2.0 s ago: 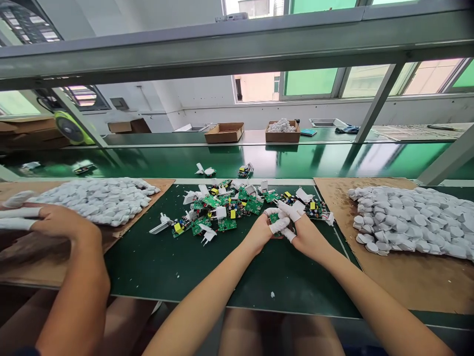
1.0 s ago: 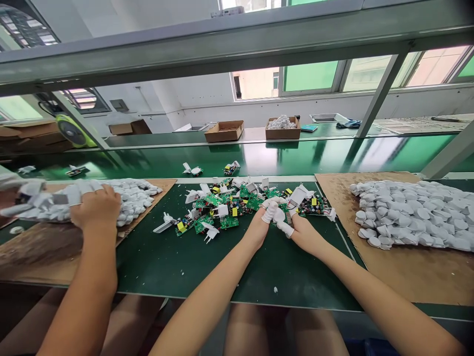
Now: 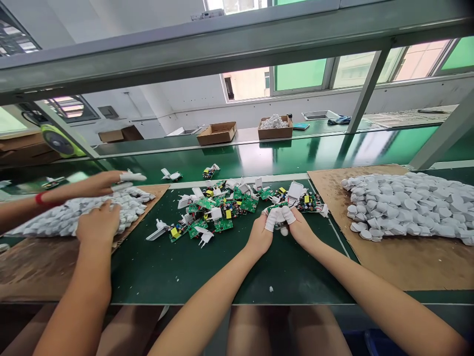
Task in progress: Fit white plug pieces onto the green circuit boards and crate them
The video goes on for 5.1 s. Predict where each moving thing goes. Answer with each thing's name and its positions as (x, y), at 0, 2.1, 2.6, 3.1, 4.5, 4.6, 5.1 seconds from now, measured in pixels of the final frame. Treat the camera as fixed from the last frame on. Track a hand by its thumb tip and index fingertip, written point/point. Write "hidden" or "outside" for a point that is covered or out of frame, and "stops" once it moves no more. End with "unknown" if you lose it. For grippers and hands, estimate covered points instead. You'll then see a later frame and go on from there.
green circuit board with white plug: (280, 216) (258, 212) (262, 208) (269, 219) (268, 211) (270, 209) (275, 213)
left hand: (276, 209)/(283, 210) (268, 200)/(267, 196) (261, 198)/(264, 197) (276, 216)/(271, 209) (278, 211)/(268, 200) (269, 201)/(267, 199) (268, 204)/(270, 200)

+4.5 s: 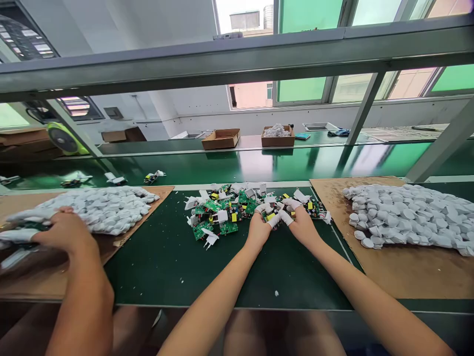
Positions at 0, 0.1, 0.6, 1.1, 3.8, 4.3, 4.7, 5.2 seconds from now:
green circuit board with white plug: (273, 216) (275, 214) (280, 218) (281, 218) (206, 175) stops
green circuit board with white plug: hidden hidden hidden hidden (285, 217) (296, 230) (285, 231) (273, 218)
left hand: (283, 216)/(272, 206) (275, 206)/(272, 204) (273, 209)/(275, 206) (277, 209)/(281, 210) (296, 228)/(279, 215) (293, 239)/(286, 227) (285, 231)/(282, 219) (264, 203)/(274, 210)
right hand: (279, 212)/(277, 204) (274, 220)/(276, 204) (278, 222)/(280, 203) (280, 222)/(282, 205) unknown

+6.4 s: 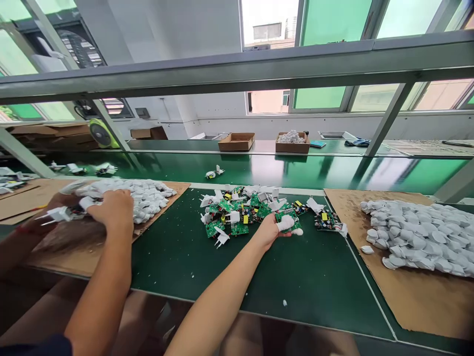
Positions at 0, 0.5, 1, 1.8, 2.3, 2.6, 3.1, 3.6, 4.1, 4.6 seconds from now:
small white piece: (367, 249) (367, 249) (367, 249) (367, 249) (367, 249) (367, 249) (367, 249) (367, 249) (361, 245) (301, 212)
left hand: (291, 214)/(292, 213) (126, 180)/(158, 185) (129, 187)/(165, 191) (289, 212)/(290, 207) (305, 230)/(299, 211) (303, 230)/(298, 210) (285, 208)/(297, 211) (295, 217)/(290, 215) (289, 216)/(282, 212) (295, 230)/(288, 212)

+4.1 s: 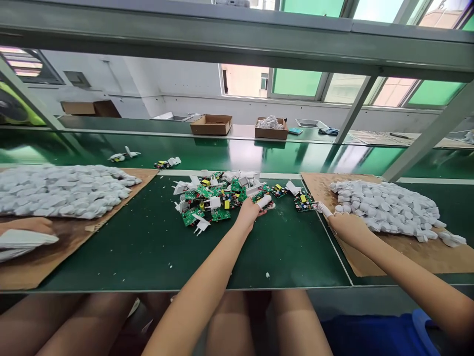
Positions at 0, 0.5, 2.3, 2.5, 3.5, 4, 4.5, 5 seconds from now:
green circuit board with white plug: (264, 204) (270, 206) (269, 203) (274, 202) (271, 196) (233, 164) stops
small white piece: (331, 220) (283, 194) hidden hidden hidden hidden hidden hidden
left hand: (271, 199)/(265, 196) (277, 211)/(270, 196) unknown
right hand: (338, 221)/(331, 220) (275, 198)/(269, 191) (273, 212)/(276, 210) (273, 211)/(276, 207) (274, 205)/(278, 194) (274, 177)/(281, 172) (269, 194)/(264, 196) (273, 202)/(268, 200)

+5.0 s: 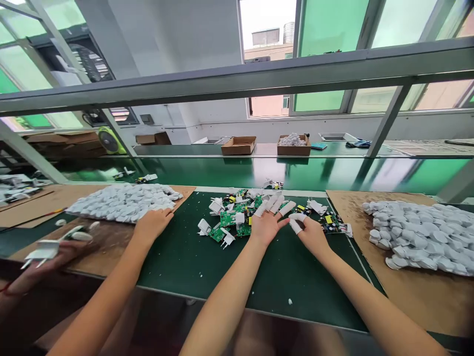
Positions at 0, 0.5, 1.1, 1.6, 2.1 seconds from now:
left hand: (267, 201)/(278, 191) (296, 207)/(297, 194) (261, 203)/(287, 194) (276, 213)/(294, 196) (301, 221)/(291, 199)
right hand: (295, 221)/(290, 219) (278, 210)/(276, 209) (292, 224)/(293, 222) (288, 230)/(293, 233) (283, 239)/(288, 239)

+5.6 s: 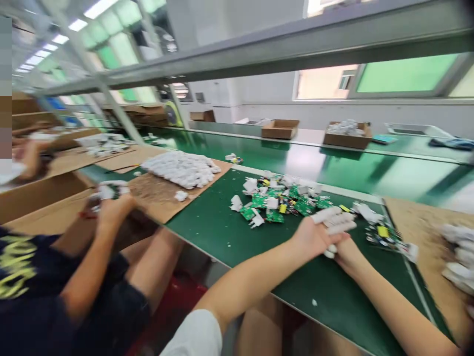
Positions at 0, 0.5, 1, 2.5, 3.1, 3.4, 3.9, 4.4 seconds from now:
green circuit board with white plug: (359, 213) (359, 213) (359, 213) (359, 213) (359, 213) (359, 213) (359, 213) (362, 229)
small white piece: hidden hidden hidden hidden hidden hidden (430, 241) (408, 204)
left hand: (327, 213)/(343, 208) (304, 198)/(323, 188) (315, 205)/(336, 196) (338, 220)/(332, 195) (342, 221)/(330, 202) (348, 238)/(343, 242) (342, 232)/(336, 234) (368, 221)/(367, 224)

